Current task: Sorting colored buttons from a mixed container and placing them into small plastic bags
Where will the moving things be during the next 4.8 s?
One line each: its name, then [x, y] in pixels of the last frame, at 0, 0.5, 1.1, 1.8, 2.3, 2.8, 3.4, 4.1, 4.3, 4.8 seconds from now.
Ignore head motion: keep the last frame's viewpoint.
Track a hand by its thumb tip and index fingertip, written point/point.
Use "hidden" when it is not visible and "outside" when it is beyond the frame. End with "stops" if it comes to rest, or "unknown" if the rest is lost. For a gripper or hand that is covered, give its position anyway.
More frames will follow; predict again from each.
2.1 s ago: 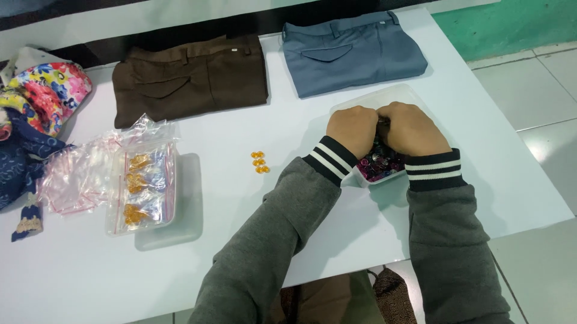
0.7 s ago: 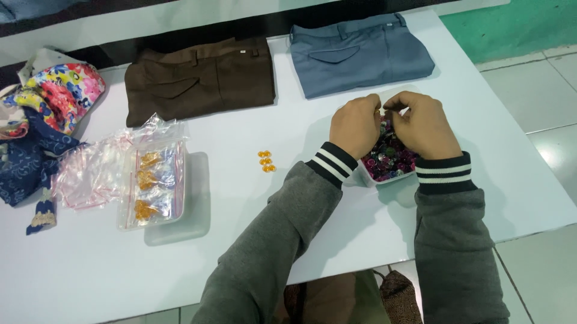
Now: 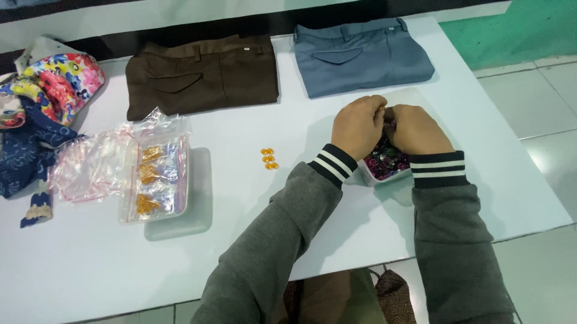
orange button: hidden [380, 94] [378, 96] [368, 108] [361, 117] [262, 180] [269, 177] stops
left hand: [380, 112]/[383, 103] [378, 97]/[381, 87] [378, 99]/[383, 88] [377, 100]/[384, 89] [364, 123]/[361, 114] [260, 188]/[261, 178] [265, 181]/[262, 175] [251, 213]/[248, 207] [219, 280]/[202, 244] [134, 254]/[108, 232]
right hand: [395, 128]/[387, 123] [386, 118]/[384, 111] [395, 117]/[386, 110] [388, 110]/[383, 101] [395, 96]/[390, 91] [283, 173]/[279, 173] [272, 173]/[275, 169] [285, 191]/[286, 177] [286, 234]/[293, 209] [297, 243]/[306, 219]

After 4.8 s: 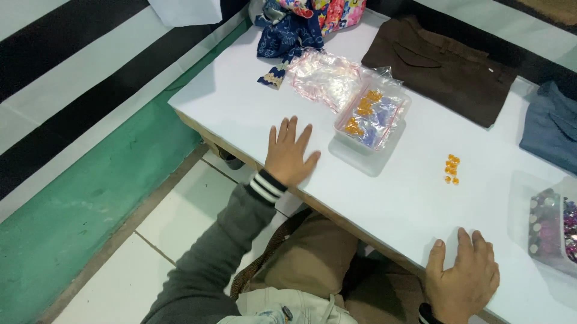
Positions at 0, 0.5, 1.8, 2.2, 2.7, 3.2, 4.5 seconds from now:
small clear zip bag: hidden hidden [531, 105] [506, 106] [498, 112] [490, 118] [479, 121]
left hand: [318, 152]/[309, 124] [316, 105]/[326, 77] [514, 113]/[518, 112] [493, 110]/[492, 111] [481, 136]/[484, 139] [484, 139]/[483, 141] [489, 141]/[476, 143]
right hand: [440, 243]/[462, 232] [441, 244]/[459, 232] [538, 144]/[566, 134] [498, 128]/[493, 128] [492, 129]/[484, 133] [494, 133]/[483, 134] [487, 137]/[482, 134]

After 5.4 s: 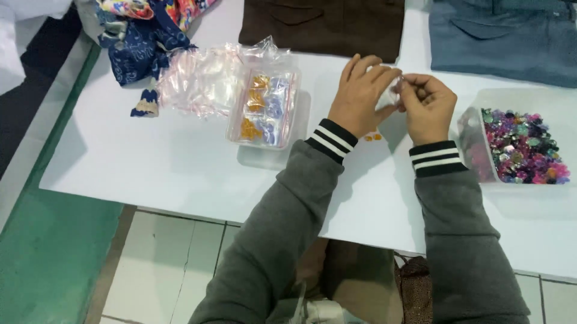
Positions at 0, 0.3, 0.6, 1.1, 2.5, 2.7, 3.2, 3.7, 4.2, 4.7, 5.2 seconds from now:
small clear zip bag: [390, 93] [362, 64] [365, 68] [373, 80] [373, 83] [391, 93] [370, 81] [373, 84] [393, 97] [366, 79] [383, 90]
orange button: [367, 114] [367, 114] [379, 101] [405, 77] hidden hidden hidden hidden hidden hidden hidden
orange button: [372, 114] [372, 114] [384, 102] [406, 78] hidden hidden hidden hidden hidden hidden hidden
orange button: [369, 138] [369, 138] [369, 138] [369, 138] [369, 138] [369, 138] [369, 138] [369, 138] [382, 122] [397, 105] [415, 84]
left hand: [395, 102]/[399, 75] [374, 75]/[359, 43] [376, 78]/[361, 43] [386, 89]/[376, 59] [388, 92]/[375, 64] [403, 103]/[396, 71] [385, 85]/[367, 61] [387, 91]/[371, 65] [407, 107]/[400, 77] [381, 83]/[362, 60] [397, 98]/[387, 69]
right hand: [403, 81]/[401, 80] [381, 99]/[382, 91] [370, 119]/[366, 114] [405, 81]/[405, 74] [406, 92]/[403, 85] [409, 85]/[407, 79] [373, 132]/[375, 110] [384, 132]/[377, 125] [406, 87]/[409, 75] [361, 142]/[364, 132] [414, 86]/[415, 80]

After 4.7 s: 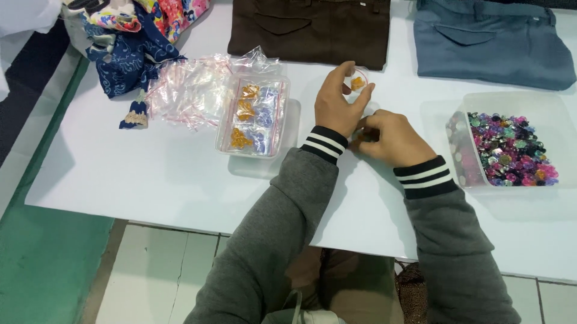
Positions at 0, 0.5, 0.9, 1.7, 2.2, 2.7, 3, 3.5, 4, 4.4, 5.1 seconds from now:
small clear zip bag: [357, 82] [374, 93] [382, 98] [398, 105] [385, 111] [383, 121] [374, 125] [370, 132] [384, 133] [377, 132] [374, 132]
orange button: [387, 107] [405, 85] hidden hidden hidden hidden hidden hidden hidden hidden hidden
left hand: [372, 86]/[353, 64] [388, 100]/[377, 72] [389, 110]/[385, 78] [399, 105]/[400, 97] [390, 104]/[388, 108] [380, 100]/[385, 108] [381, 100]/[388, 106] [381, 102]/[382, 109] [382, 114]/[383, 113] [378, 113]/[383, 108] [379, 101]/[380, 106]
right hand: [354, 144]/[357, 134] [404, 87]/[405, 82] [387, 101]/[392, 93] [413, 88]/[406, 99] [387, 106]/[388, 119] [385, 96]/[386, 108] [380, 126]/[376, 131] [379, 122]/[379, 127] [390, 117]/[388, 112] [391, 115]/[392, 115] [388, 110]/[388, 114]

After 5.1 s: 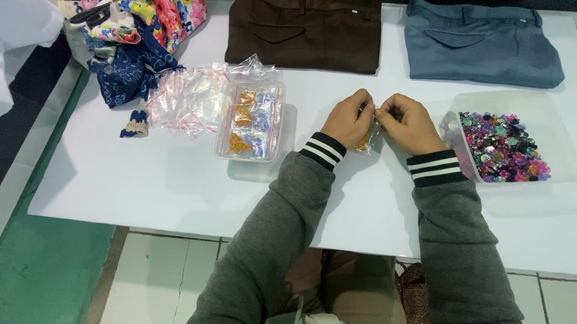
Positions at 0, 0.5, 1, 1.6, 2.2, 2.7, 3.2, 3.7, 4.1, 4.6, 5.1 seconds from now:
small clear zip bag: [367, 135] [369, 120] [367, 103] [383, 105] [320, 123] [247, 148] [246, 143] stops
left hand: [370, 104]/[372, 109] [359, 94]/[362, 96] [362, 100]/[354, 85] [364, 113]/[365, 113] [301, 128]/[296, 130] [218, 148]/[199, 137] outside unknown
right hand: [380, 113]/[379, 117] [376, 112]/[372, 118] [370, 111]/[370, 116] [376, 115]/[383, 104] [327, 124]/[326, 127] [244, 134]/[242, 119] [316, 199]/[331, 178] [317, 206]/[332, 185] [330, 214]/[337, 193] [333, 216]/[335, 215] [328, 211]/[333, 214]

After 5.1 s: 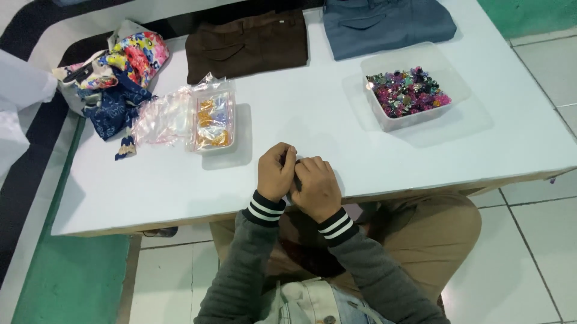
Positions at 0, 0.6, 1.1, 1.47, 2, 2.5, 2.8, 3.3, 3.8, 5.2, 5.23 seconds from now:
left hand: [291, 146]/[296, 153] [293, 145]/[297, 153] [290, 144]/[296, 150] [288, 148]/[294, 150] [368, 122]/[370, 113] [388, 91]/[391, 84] [382, 77]/[391, 65] [374, 70]/[387, 65] [368, 69]/[383, 66] [358, 68]/[375, 63] [359, 68]/[375, 63]
right hand: [291, 175]/[297, 177] [296, 178]/[298, 179] [297, 180]/[296, 177] [287, 169]/[291, 169] [445, 75]/[435, 81] [427, 92]/[419, 95] [425, 70]/[411, 62] [415, 103]/[420, 110] [390, 99]/[396, 92] [393, 87]/[391, 78] [395, 87]/[393, 79]

